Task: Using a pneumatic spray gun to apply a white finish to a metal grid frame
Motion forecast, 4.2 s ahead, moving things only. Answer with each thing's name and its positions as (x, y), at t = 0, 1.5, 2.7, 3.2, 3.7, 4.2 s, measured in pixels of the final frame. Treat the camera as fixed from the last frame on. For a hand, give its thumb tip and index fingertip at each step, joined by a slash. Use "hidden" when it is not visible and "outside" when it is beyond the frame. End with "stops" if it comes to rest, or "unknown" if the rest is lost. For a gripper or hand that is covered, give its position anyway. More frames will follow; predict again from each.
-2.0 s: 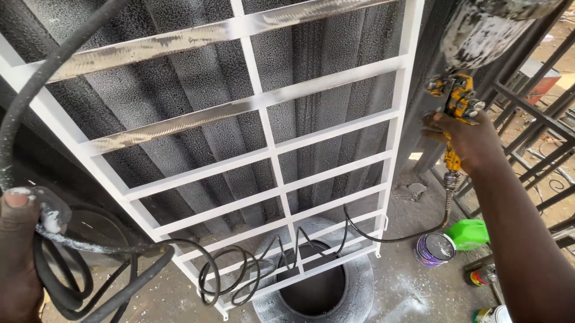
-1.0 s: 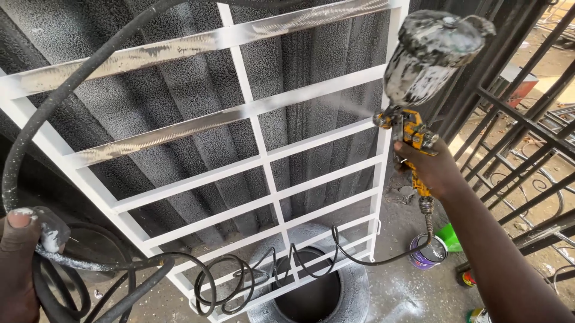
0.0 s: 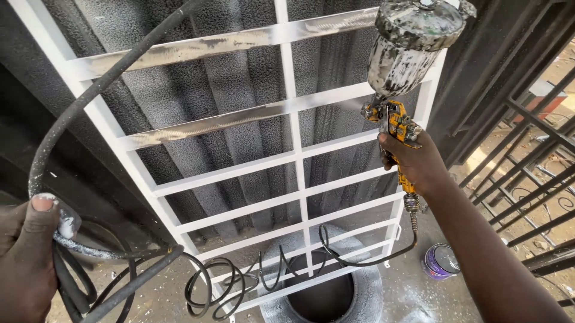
yellow spray gun with metal paint cup: (394, 103) (185, 153) (359, 129) (278, 138) (196, 158) (262, 138)
coiled black air hose: (94, 265) outside (30, 252) (20, 263) (4, 281) (39, 281)
left hand: (43, 193)/(89, 224) outside outside outside outside (16, 180)/outside
right hand: (380, 135)/(385, 148) (183, 187)/(199, 163) (341, 155)/(343, 162) (268, 169)/(271, 174) (195, 192)/(204, 193) (256, 171)/(257, 173)

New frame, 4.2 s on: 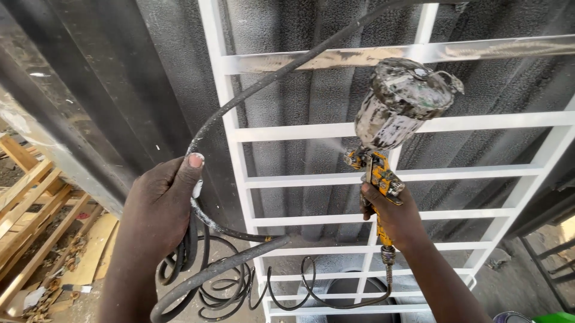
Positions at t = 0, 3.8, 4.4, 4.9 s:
yellow spray gun with metal paint cup: (377, 154) (409, 33) (307, 43) (384, 67)
coiled black air hose: (198, 247) (87, 108) (44, 130) (84, 127)
left hand: (198, 154)/(169, 194) outside/(97, 1) outside outside/(27, 65)
right hand: (365, 187)/(363, 188) (407, 67)/(407, 83) (309, 80)/(325, 93) (380, 105)/(379, 111)

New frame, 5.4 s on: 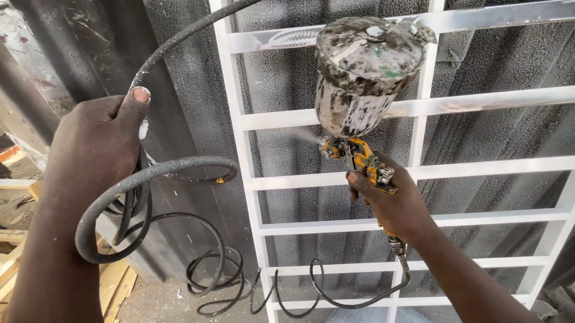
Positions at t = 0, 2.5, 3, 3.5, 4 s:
yellow spray gun with metal paint cup: (354, 142) outside (486, 125) (410, 131) (342, 136)
coiled black air hose: (139, 188) hidden hidden (157, 181) (148, 179)
right hand: (350, 175)/(348, 167) outside (477, 157)/(473, 141) (405, 164)/(401, 157) (348, 172)/(358, 146)

